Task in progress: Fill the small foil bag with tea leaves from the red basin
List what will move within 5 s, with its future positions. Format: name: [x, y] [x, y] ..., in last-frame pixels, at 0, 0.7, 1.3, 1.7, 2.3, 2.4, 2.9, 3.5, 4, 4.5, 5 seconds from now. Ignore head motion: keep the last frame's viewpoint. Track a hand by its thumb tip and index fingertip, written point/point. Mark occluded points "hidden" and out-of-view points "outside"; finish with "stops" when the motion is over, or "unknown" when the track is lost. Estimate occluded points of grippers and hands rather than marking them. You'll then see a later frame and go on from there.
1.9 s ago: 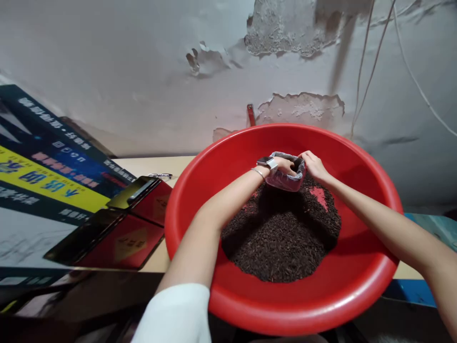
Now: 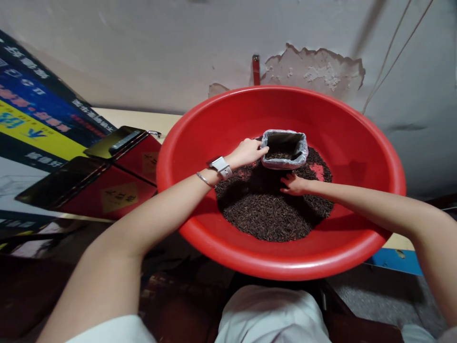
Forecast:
red tea tin lined with a bag: [283, 156] [284, 156] [284, 156] [284, 155] [282, 157] [281, 158] [285, 155] [285, 154] [285, 155] [285, 155] [287, 146]
right hand: [280, 191]/[281, 184] [259, 241]/[253, 218] [256, 234]/[258, 227] [254, 212]/[253, 207] [276, 136]/[272, 137] [277, 132]/[274, 135] [276, 226]/[275, 207] [280, 244]/[269, 212] [258, 240]/[259, 219] [260, 230]/[263, 228] [260, 165]/[259, 162]

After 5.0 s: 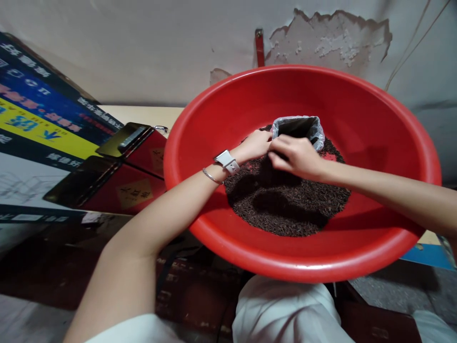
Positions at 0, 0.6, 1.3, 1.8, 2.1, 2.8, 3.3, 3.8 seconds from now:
red tea tin lined with a bag: [298, 134] [299, 130] [296, 146] stops
right hand: [269, 157]/[268, 154] [272, 159]/[263, 155] [271, 217]/[266, 199] [267, 228]/[260, 208] [271, 233]/[259, 211] [272, 232]/[264, 218] [279, 235]/[265, 226] [274, 197]/[262, 190]

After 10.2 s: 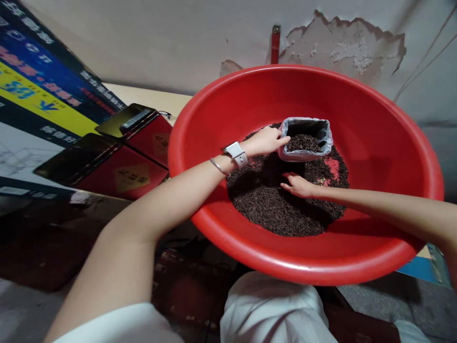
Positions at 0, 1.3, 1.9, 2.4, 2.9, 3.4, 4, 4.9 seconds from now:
right hand: [282, 185]/[282, 177] [250, 213]/[245, 201] [288, 145]/[281, 135] [306, 119]/[303, 117] [283, 188]/[288, 185] [269, 200]/[270, 199] [280, 141]/[279, 143] [308, 130]/[310, 130]

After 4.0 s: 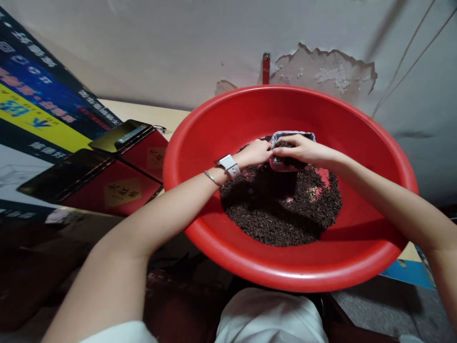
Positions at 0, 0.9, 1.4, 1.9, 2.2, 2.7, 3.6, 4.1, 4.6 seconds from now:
red tea tin lined with a bag: [290, 158] [291, 151] [291, 152] [291, 152] [292, 152] [291, 152] [291, 153] [290, 153] [291, 148]
left hand: [275, 152]/[272, 158] [279, 145]/[273, 155] [277, 141]/[273, 139] [275, 143]/[274, 134] [275, 143]/[275, 134] [276, 140]/[274, 126] [267, 129]/[262, 116] [269, 131]/[263, 119] [267, 132]/[267, 124]
right hand: [271, 153]/[270, 156] [297, 143]/[300, 142] [293, 132]/[295, 143] [273, 209]/[280, 204] [283, 191]/[291, 190] [256, 198]/[263, 197] [286, 138]/[285, 133] [281, 132]/[284, 127] [284, 171]/[288, 170]

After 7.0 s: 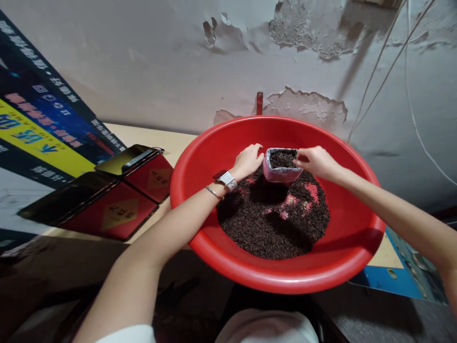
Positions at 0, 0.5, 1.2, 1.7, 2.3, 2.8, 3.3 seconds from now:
red tea tin lined with a bag: [282, 171] [284, 171] [281, 170] [281, 169] [290, 168] [346, 138] [429, 227]
left hand: [261, 154]/[262, 149] [283, 170]/[285, 158] [271, 159]/[263, 149] [270, 164]/[267, 172] [262, 135]/[254, 139] [265, 180]/[260, 172] [301, 182]/[299, 170]
right hand: [294, 163]/[297, 164] [288, 225]/[287, 219] [294, 179]/[300, 183] unknown

